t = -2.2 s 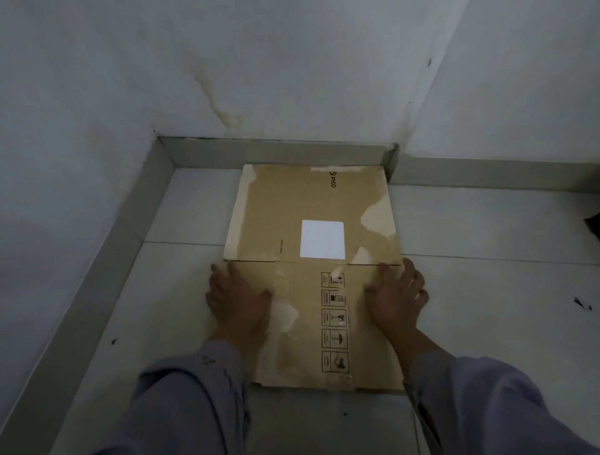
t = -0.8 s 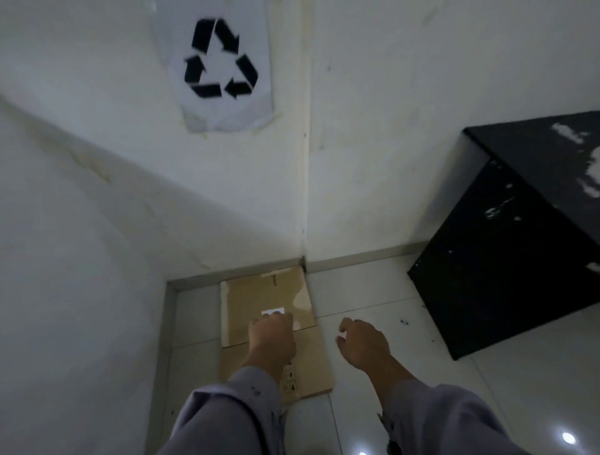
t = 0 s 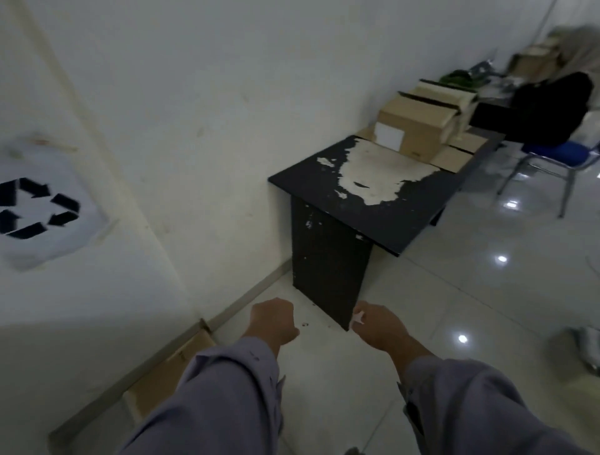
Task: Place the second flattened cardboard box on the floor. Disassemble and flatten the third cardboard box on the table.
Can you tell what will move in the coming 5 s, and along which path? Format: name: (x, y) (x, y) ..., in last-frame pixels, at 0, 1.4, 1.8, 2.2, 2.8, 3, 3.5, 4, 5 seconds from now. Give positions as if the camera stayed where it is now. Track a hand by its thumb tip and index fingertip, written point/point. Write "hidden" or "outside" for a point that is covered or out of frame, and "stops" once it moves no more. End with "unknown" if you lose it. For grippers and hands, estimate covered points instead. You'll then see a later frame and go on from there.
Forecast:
cardboard box with torn rectangular label: (415, 129) (415, 129) (415, 129) (421, 132) (412, 139) (411, 143) (405, 147) (400, 143) (399, 141)
left hand: (297, 327)/(288, 310) (461, 161)/(450, 157) (466, 124)/(460, 122) (443, 110)/(437, 108) (430, 105)/(414, 109) (424, 113)/(411, 106) (415, 96)/(404, 86) (416, 117)/(404, 127) (436, 96)/(422, 106)
right hand: (350, 322)/(355, 311) (483, 165)/(483, 165) (484, 133)/(482, 132) (464, 103)/(460, 102) (439, 83)/(434, 79) (441, 86)/(432, 81) (424, 110)/(412, 98) (418, 80)/(413, 85) (415, 82)/(410, 83)

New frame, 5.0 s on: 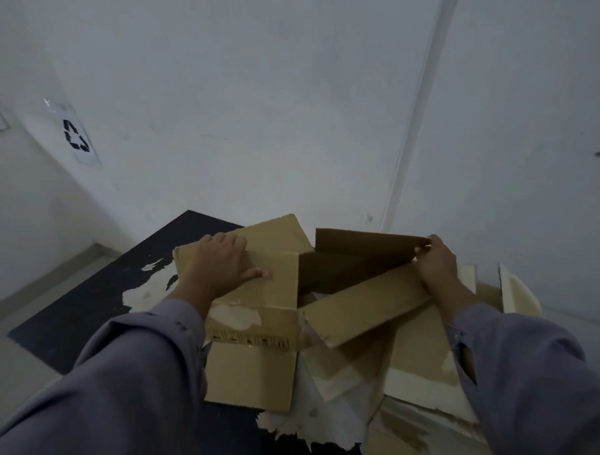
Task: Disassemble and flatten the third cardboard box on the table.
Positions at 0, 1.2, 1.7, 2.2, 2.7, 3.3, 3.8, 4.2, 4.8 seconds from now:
cardboard box with torn rectangular label: (305, 305) (280, 303) (254, 294) (228, 303) (227, 329) (232, 333) (232, 345) (230, 351) (234, 359)
left hand: (271, 269)/(234, 257) (230, 243)/(210, 236) (114, 278)/(123, 289) (82, 304)/(86, 320) (137, 350)/(132, 322) (163, 374)/(180, 346) (208, 319)/(219, 298) (238, 292)/(244, 276) (254, 267)/(258, 252)
right hand: (421, 247)/(422, 242) (331, 285)/(315, 293) (236, 368)/(265, 380) (233, 361)/(248, 381) (201, 386)/(234, 378) (186, 364)/(208, 361) (223, 324)/(245, 309) (244, 291)/(263, 279) (269, 270)/(284, 261)

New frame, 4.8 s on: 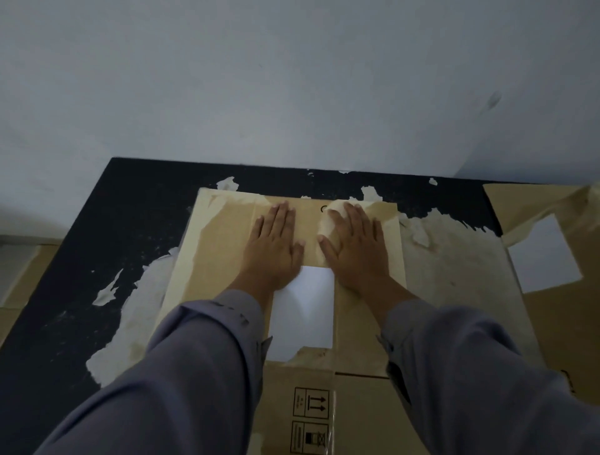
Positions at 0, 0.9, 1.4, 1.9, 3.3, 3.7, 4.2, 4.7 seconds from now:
cardboard box with torn rectangular label: (295, 352) (281, 364) (265, 415) outside outside outside outside outside
left hand: (299, 239)/(287, 208) (240, 360)/(209, 317) (169, 417)/(120, 406) outside outside outside outside outside
right hand: (324, 236)/(335, 210) (346, 350)/(376, 319) (363, 454)/outside outside outside outside outside outside

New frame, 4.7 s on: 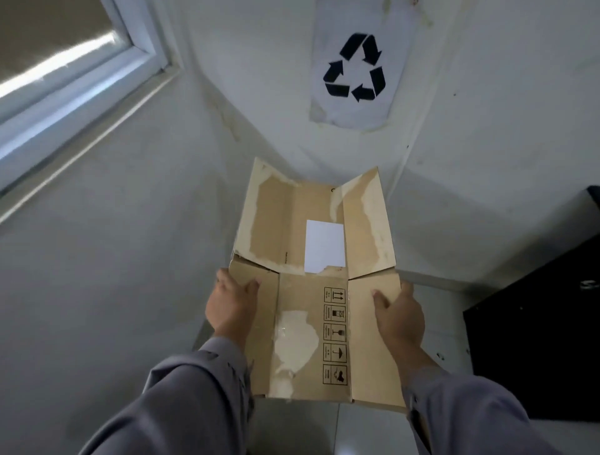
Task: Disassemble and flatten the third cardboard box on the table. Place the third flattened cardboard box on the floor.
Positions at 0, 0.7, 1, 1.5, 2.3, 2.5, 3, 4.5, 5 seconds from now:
cardboard box with torn rectangular label: (314, 281) (305, 317) (305, 320) (311, 313) (311, 313) (310, 313) (315, 311) hidden hidden
left hand: (254, 278)/(231, 284) (272, 311)/(261, 311) (269, 322)/(264, 310) (273, 314)/(267, 304) (310, 336)/(304, 310) (309, 337)/(303, 314) (328, 332)/(329, 322) outside outside
right hand: (380, 290)/(401, 291) (340, 325)/(349, 326) (341, 332)/(349, 323) (349, 332)/(355, 324) (315, 324)/(323, 309) (318, 331)/(321, 320) (353, 337)/(357, 337) outside outside

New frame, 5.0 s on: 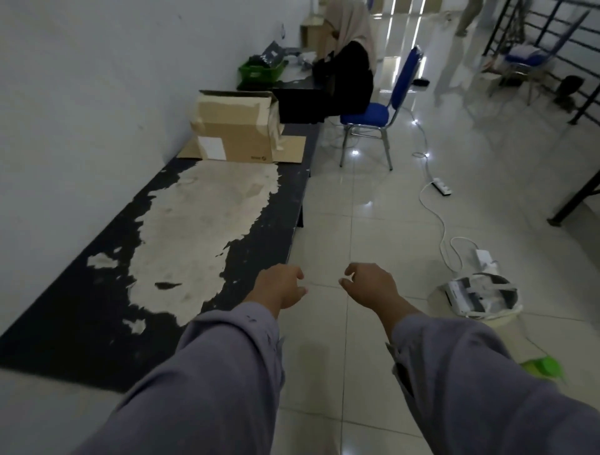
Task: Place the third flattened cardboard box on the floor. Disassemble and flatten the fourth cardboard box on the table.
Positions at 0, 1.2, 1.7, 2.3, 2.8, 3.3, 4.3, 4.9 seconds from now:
cardboard box with large peeled patches: (239, 129) (239, 129) (244, 134) (241, 137) (231, 141) (227, 150) (225, 136) (225, 141)
left hand: (307, 287)/(301, 275) (275, 113)/(273, 112) (247, 109)/(234, 115) (249, 111)/(226, 112) (209, 103)/(196, 105) (222, 122)/(209, 134) (236, 98)/(222, 105) (224, 110)/(190, 125)
right hand: (341, 277)/(347, 271) (300, 123)/(300, 120) (253, 89)/(249, 81) (256, 92)/(255, 95) (245, 105)/(241, 106) (235, 113)/(231, 115) (206, 75)/(196, 75) (233, 82)/(227, 83)

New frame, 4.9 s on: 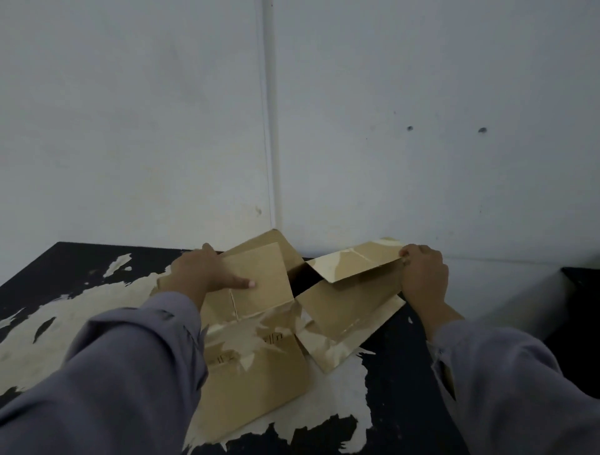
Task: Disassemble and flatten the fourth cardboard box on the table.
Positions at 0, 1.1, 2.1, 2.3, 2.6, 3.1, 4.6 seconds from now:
cardboard box with large peeled patches: (300, 305) (284, 292) (249, 379) (253, 374) (254, 371) (256, 369) (264, 365)
left hand: (256, 284)/(206, 255) (195, 294)/(203, 308) (233, 429)/(232, 385) (239, 432)/(240, 391) (242, 431)/(241, 388) (253, 360)/(253, 330) (257, 296)/(251, 279)
right hand: (414, 264)/(404, 255) (324, 377)/(317, 384) (265, 427)/(287, 386) (256, 436)/(273, 396) (259, 422)/(273, 400) (276, 354)/(285, 329) (301, 290)/(316, 277)

